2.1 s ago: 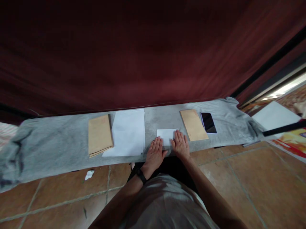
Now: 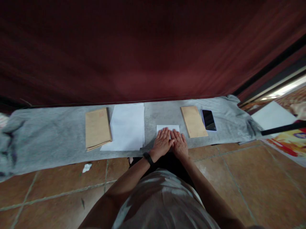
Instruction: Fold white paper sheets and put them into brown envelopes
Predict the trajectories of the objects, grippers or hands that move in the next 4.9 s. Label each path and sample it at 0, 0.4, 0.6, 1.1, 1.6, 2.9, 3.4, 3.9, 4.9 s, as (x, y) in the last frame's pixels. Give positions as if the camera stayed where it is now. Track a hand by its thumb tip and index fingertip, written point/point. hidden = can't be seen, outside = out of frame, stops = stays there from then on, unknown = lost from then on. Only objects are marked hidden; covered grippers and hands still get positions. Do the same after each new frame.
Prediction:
brown envelope: (98, 128) (98, 128) (98, 128) (98, 128) (98, 128) (91, 126) (80, 129) (141, 133) (133, 135)
left hand: (173, 141)/(170, 131) (167, 136)/(165, 127) (165, 136)/(165, 127) (166, 136)/(164, 127) (165, 142)/(160, 131) (96, 139)/(77, 138) (90, 138)/(90, 134) (149, 143)/(144, 145) (146, 151)/(147, 137)
right hand: (171, 141)/(171, 132) (171, 139)/(170, 132) (166, 135)/(166, 128) (172, 134)/(174, 126) (172, 134)/(174, 125) (167, 139)/(167, 131) (167, 139)/(167, 131) (164, 141)/(161, 136) (154, 139)/(151, 140)

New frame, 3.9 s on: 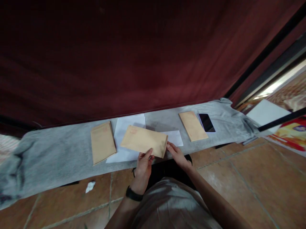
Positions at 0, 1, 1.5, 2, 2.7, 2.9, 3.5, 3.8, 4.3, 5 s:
brown envelope: (144, 141) (137, 144) (137, 142) (138, 141) (135, 140) stops
left hand: (152, 150)/(148, 152) (150, 158)/(150, 145) (147, 155)/(151, 134) (147, 157)/(152, 134) (146, 153)/(148, 132) (146, 153)/(147, 132) (145, 153)/(147, 133) (149, 148)/(148, 130) (173, 149)/(168, 136) (168, 149)/(164, 138)
right hand: (167, 146)/(163, 142) (157, 146)/(155, 147) (152, 144)/(151, 144) (155, 148)/(153, 147) (163, 143)/(163, 135) (167, 143)/(167, 135) (167, 143)/(167, 135) (159, 142)/(157, 135) (169, 140)/(169, 133) (177, 142)/(179, 134)

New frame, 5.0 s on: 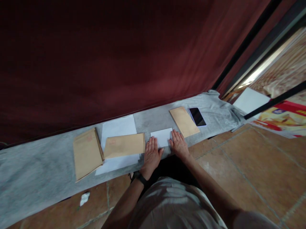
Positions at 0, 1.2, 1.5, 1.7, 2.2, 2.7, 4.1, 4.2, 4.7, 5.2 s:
folded white paper sheet: (162, 138) (162, 137) (163, 137) (163, 137) (161, 127) (163, 136) (162, 138) stops
left hand: (162, 149)/(156, 138) (160, 145)/(157, 136) (156, 139)/(157, 131) (156, 136)/(157, 130) (154, 135)/(156, 133) (161, 150)/(162, 141) (162, 150)/(160, 140) (157, 153)/(156, 140) (140, 156)/(132, 138) (137, 154)/(135, 134)
right hand: (170, 141)/(171, 132) (166, 142)/(165, 135) (169, 136)/(167, 130) (169, 133)/(165, 127) (173, 129)/(169, 128) (168, 146)/(164, 140) (165, 139)/(163, 132) (164, 138)/(162, 132) (145, 142)/(142, 144) (150, 142)/(149, 141)

